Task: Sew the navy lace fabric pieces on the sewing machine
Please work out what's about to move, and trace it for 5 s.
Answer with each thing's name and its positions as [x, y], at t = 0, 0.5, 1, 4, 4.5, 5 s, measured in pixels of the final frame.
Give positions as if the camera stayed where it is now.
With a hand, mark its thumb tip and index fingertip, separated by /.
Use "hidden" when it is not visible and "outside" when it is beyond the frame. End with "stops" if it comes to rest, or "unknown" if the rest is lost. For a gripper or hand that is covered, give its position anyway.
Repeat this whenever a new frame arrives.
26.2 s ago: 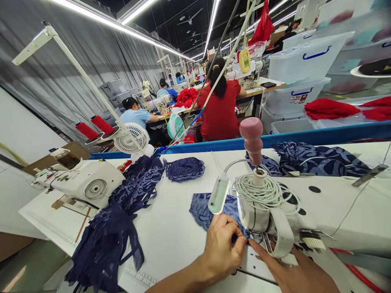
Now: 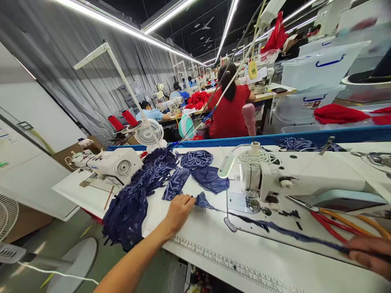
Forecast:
navy lace bra piece: [260, 224] [232, 243] [236, 256] [230, 241] [230, 244] [235, 243]
left hand: [187, 203]/[196, 201] [233, 266]/[241, 244] outside/[267, 261] [266, 253]/[265, 246] [273, 262]/[265, 246] outside/[264, 242]

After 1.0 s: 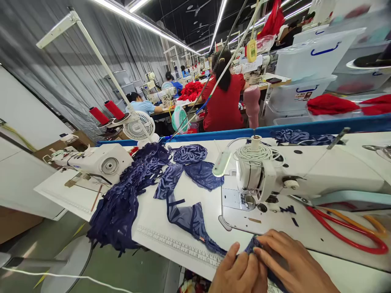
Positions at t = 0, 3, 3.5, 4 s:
navy lace bra piece: [231, 256] [225, 240] [225, 243] [230, 244]
left hand: outside/[263, 260] [262, 251]/[261, 245] [269, 261]/[261, 245] outside/[260, 242]

